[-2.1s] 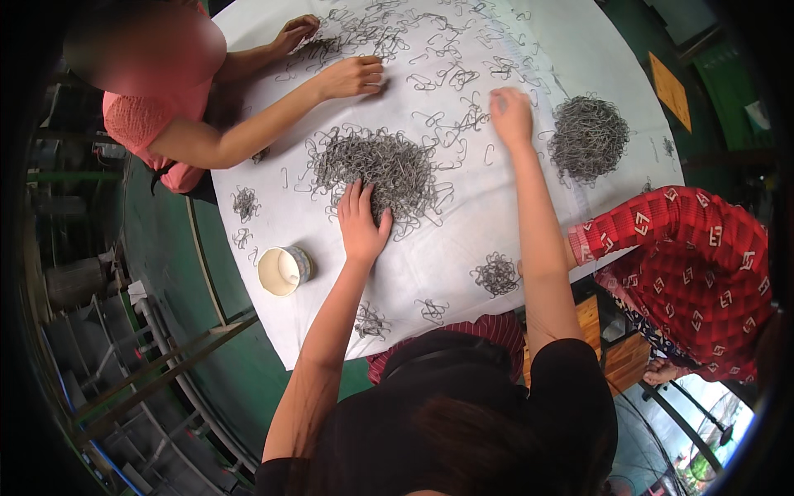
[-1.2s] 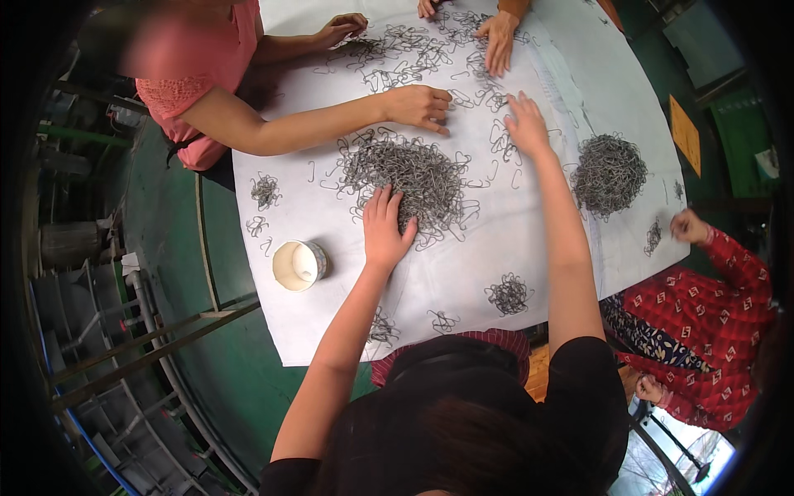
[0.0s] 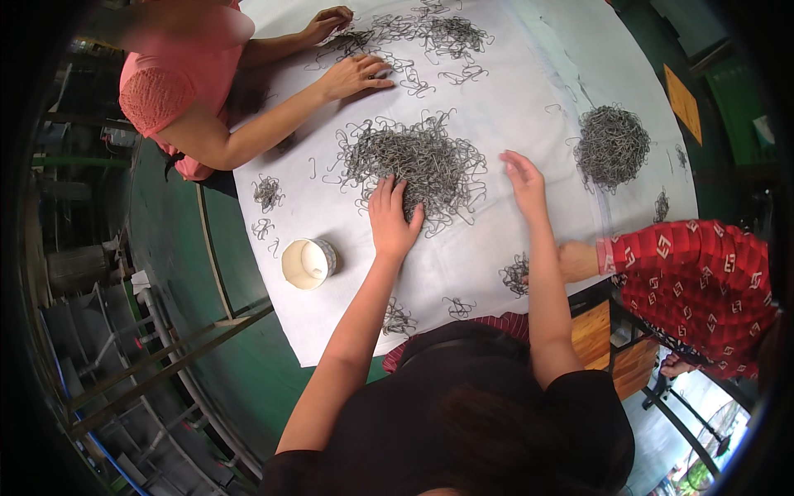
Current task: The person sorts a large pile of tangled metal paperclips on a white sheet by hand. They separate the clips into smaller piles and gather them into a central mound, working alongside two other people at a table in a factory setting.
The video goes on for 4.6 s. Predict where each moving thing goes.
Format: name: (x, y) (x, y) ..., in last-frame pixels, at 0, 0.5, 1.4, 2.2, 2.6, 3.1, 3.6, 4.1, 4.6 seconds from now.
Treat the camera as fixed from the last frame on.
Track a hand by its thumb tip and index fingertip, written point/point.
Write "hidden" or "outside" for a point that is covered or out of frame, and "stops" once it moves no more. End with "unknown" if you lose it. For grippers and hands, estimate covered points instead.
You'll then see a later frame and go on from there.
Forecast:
right hand: (508, 164)/(510, 149) (433, 89)/(442, 67) (393, 107)/(391, 87) (386, 137)/(381, 135) (381, 98)/(377, 76) (405, 138)/(399, 130) (445, 186)/(456, 155) (446, 182)/(454, 156) (448, 179)/(455, 156)

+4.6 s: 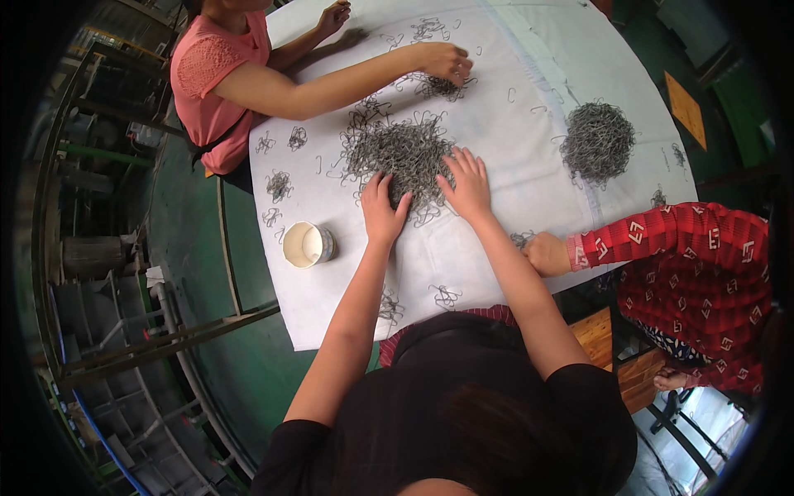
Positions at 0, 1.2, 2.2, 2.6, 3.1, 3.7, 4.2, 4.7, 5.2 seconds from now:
small tangle of metal clips: hidden (463, 74) (496, 60) (516, 60) (515, 59) (526, 87) (546, 93) (533, 143) (529, 137)
right hand: (440, 177)/(447, 156) (471, 66)/(471, 66) (501, 53)/(499, 46) (520, 47)/(520, 42) (519, 40)/(515, 36) (528, 75)/(530, 67) (547, 88)/(548, 79) (536, 137)/(531, 127) (530, 142)/(523, 124)

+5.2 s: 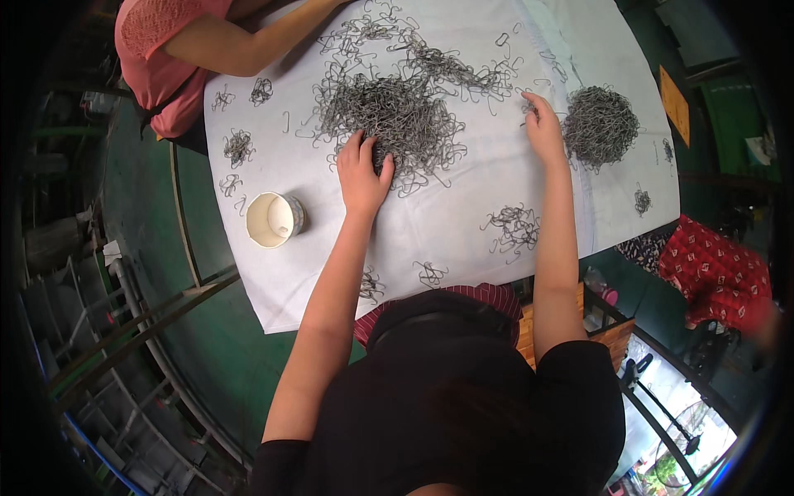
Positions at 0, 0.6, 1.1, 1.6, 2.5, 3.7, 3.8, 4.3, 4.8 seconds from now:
large pile of metal clips: (392, 120) (392, 120) (392, 120) (392, 120) (400, 149) (391, 154) stops
left hand: (389, 157)/(373, 139) (388, 156)/(362, 131) (393, 162)/(361, 136) (397, 163)/(365, 136) (360, 130)/(343, 115) (373, 105)/(368, 87) (382, 118)/(383, 100) (415, 120)/(406, 97) (382, 185)/(351, 159)
right hand: (529, 114)/(523, 94) (508, 89)/(514, 77) (529, 61)/(546, 57) (448, 40)/(456, 25) (373, 122)/(363, 109) (416, 128)/(445, 92) (428, 131)/(459, 99) (528, 99)/(571, 78) (591, 116)/(634, 108)

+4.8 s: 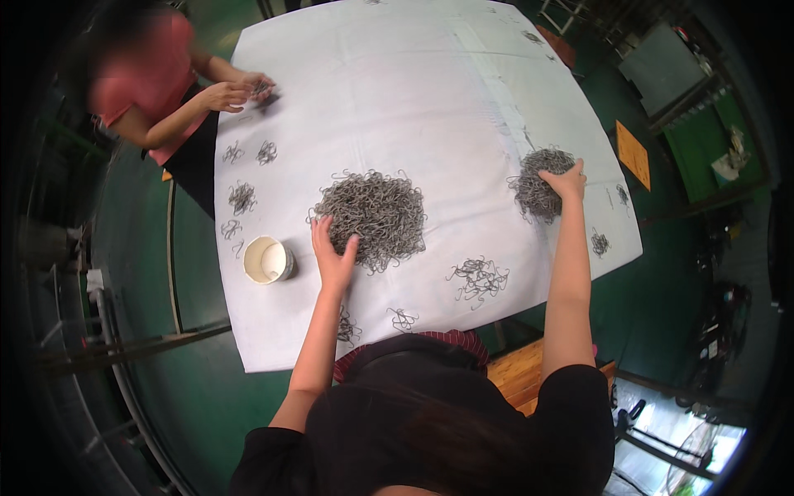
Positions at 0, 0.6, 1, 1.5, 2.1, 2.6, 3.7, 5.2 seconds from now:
round clump of tangled metal clips: (546, 182) (552, 192) (555, 196) (560, 198) (566, 77) (437, 84) (406, 71) (463, 69)
left hand: (363, 242)/(338, 218) (379, 259)/(346, 226) (381, 260)/(358, 229) (381, 258)/(359, 228) (380, 256)/(354, 227) (383, 258)/(357, 228) (384, 261)/(360, 234) (382, 262)/(360, 235)
right hand: (543, 176)/(582, 161) (555, 193)/(592, 191) (559, 192)/(591, 205) (580, 197)/(582, 204) (602, 89)/(604, 85) (468, 77)/(477, 69) (440, 57)/(439, 53) (505, 53)/(493, 45)

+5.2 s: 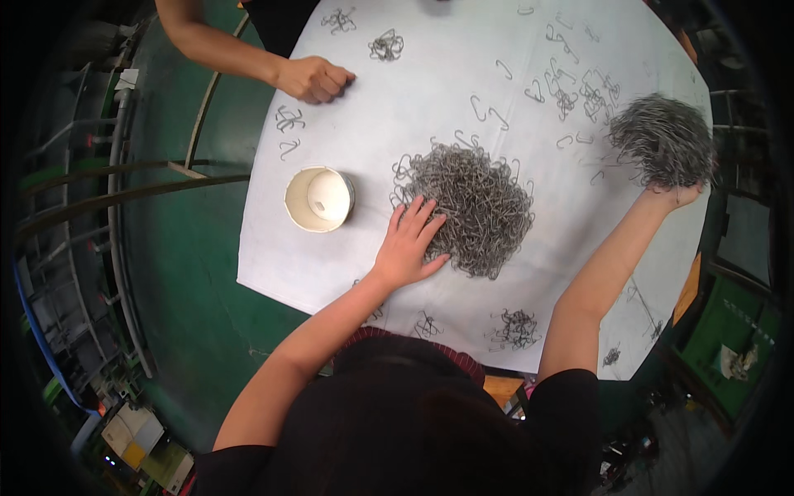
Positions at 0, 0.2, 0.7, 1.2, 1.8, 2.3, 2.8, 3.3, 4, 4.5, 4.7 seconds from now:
round clump of tangled metal clips: (663, 141) (655, 151) (660, 193) (663, 207) (658, 200) (675, 163) (661, 126) (621, 92) (597, 77) (652, 143) (672, 206)
left hand: (445, 256)/(441, 215) (446, 256)/(442, 216) (445, 253)/(441, 212) (447, 254)/(444, 215) (450, 269)/(449, 215) (439, 290)/(443, 237) (442, 272)/(430, 216) (437, 271)/(425, 203) (406, 274)/(411, 201) (384, 264)/(406, 200) (410, 247)/(412, 196)
right hand: (705, 177)/(700, 150) (693, 187)/(689, 163) (685, 201)/(687, 215) (689, 224)/(697, 247) (696, 213)/(703, 237) (725, 171)/(726, 193) (703, 118)/(717, 139) (631, 89)/(654, 108) (588, 62)/(613, 79) (696, 176)/(694, 188) (699, 249)/(696, 238)

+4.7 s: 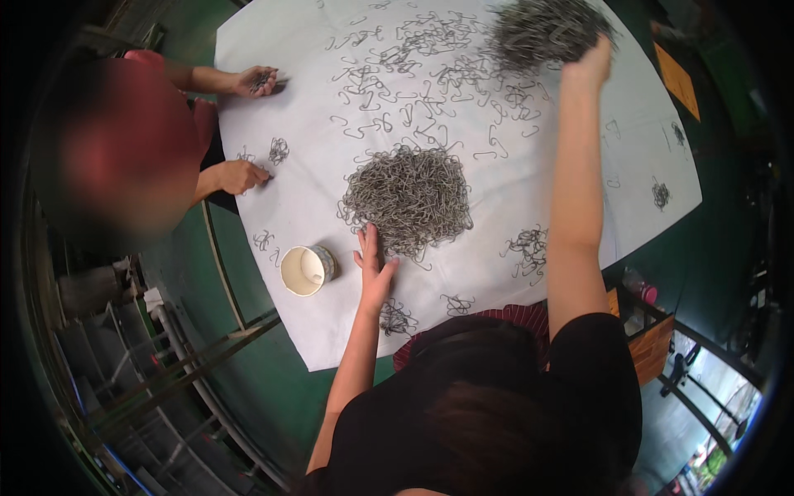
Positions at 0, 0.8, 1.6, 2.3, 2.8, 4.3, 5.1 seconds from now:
round clump of tangled metal clips: (548, 32) (586, 84) stops
left hand: (397, 259)/(372, 224) (404, 231)/(374, 219) stops
right hand: (598, 29)/(591, 26) (536, 125)/(558, 105) (486, 132)/(481, 121) (488, 108)/(491, 105) (462, 94)/(463, 86) (382, 98)/(382, 90) (372, 103)/(377, 106)

